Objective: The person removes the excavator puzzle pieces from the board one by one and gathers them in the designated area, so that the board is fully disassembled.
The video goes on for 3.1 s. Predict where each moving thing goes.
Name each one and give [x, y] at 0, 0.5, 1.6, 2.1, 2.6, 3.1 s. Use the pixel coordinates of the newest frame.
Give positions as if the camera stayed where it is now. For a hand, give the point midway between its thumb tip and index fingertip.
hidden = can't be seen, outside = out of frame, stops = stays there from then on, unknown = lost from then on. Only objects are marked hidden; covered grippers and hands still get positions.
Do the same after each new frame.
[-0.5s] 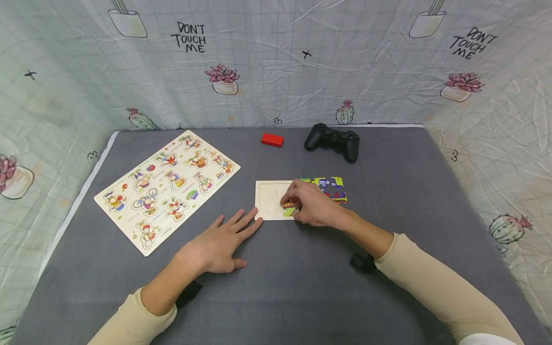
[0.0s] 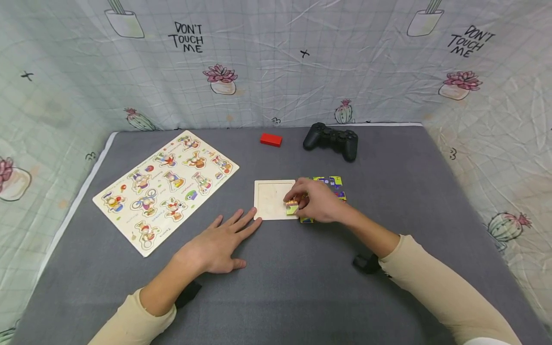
green and orange puzzle piece: [292, 208] [306, 207] [337, 210] [343, 213] stops
right hand: [289, 209] [302, 209] [334, 211] [343, 213] stops

